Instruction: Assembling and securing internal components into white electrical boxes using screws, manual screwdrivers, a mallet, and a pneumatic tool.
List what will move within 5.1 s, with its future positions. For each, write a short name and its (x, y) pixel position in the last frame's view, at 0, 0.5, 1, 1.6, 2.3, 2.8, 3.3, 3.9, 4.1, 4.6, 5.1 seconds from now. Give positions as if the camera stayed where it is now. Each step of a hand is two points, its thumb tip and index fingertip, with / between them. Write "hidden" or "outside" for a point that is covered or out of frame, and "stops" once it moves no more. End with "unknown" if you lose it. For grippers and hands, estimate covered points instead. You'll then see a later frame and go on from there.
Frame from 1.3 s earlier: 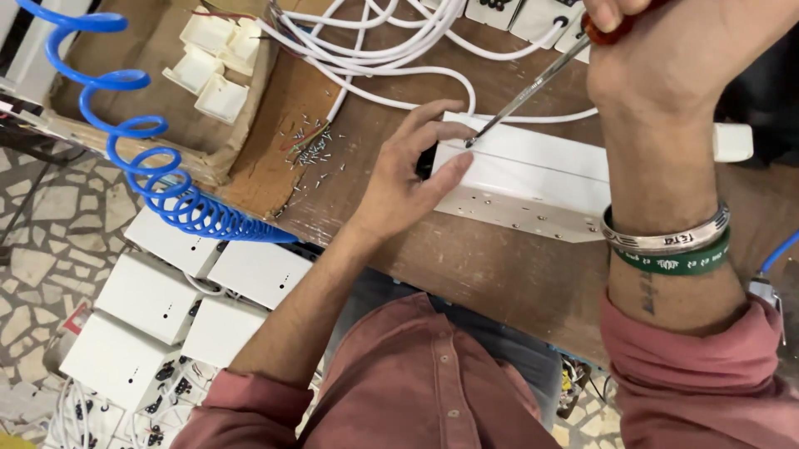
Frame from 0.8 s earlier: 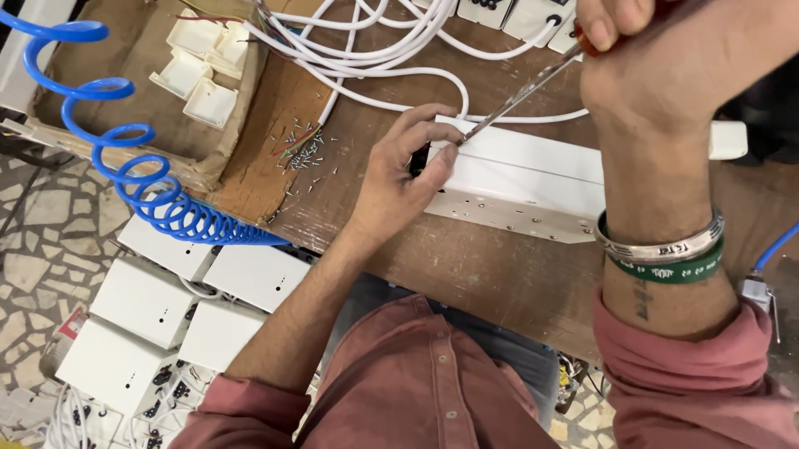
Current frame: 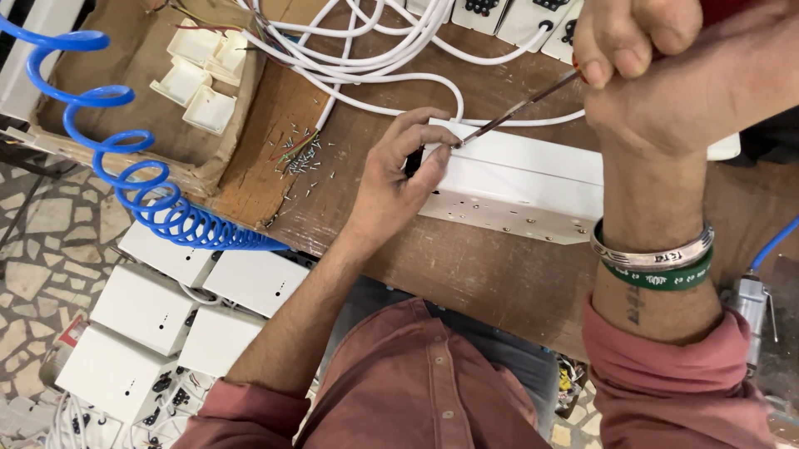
red-handled screwdriver: (579, 71) (578, 83) (585, 91) (601, 80) (578, 92) (530, 41) (530, 37) (567, 19) (747, 56) outside (707, 297)
left hand: (442, 156)/(451, 144) (440, 154)/(448, 141) (441, 154)/(449, 143) (449, 155)/(448, 145) (477, 150)/(482, 140) (469, 148)/(468, 130) (460, 147)/(458, 119) (447, 131)/(433, 116) (434, 126)/(433, 104) (329, 149)/(320, 145) (305, 177)/(297, 175)
right hand: outside/(679, 68) outside/(678, 76) outside/(704, 58) outside/(717, 63) outside/(731, 85) outside outside/(555, 5) (559, 19)/outside (768, 43)/(752, 27) outside (677, 319)/(710, 307)

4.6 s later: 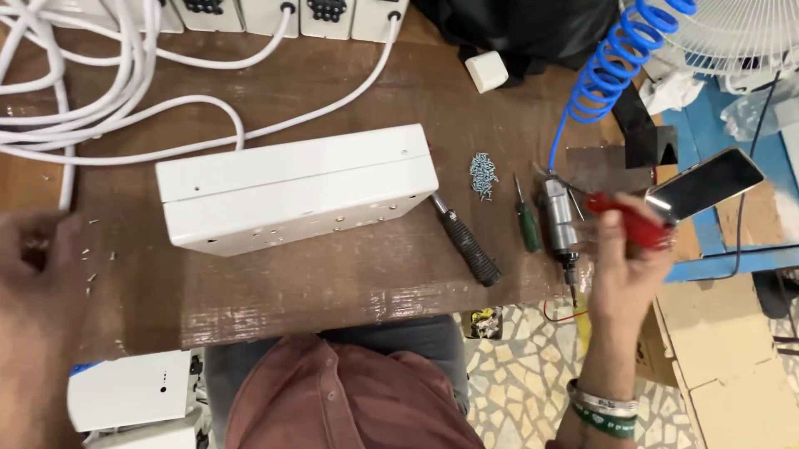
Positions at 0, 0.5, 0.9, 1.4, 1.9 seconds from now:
red-handled screwdriver: (602, 206) (530, 206) (514, 207) stops
red-faced mallet with black grip: (452, 224) (452, 224) (452, 224) (485, 114) (282, 126)
left hand: (75, 227)/(62, 226) (89, 260)/(73, 264) (115, 251)/(86, 241) (101, 191)/(152, 156) (89, 202)/(104, 175)
right hand: (614, 212)/(615, 196) (516, 235)/(534, 213) (503, 236)/(520, 220) (490, 182)/(498, 140) (344, 155)/(307, 110)

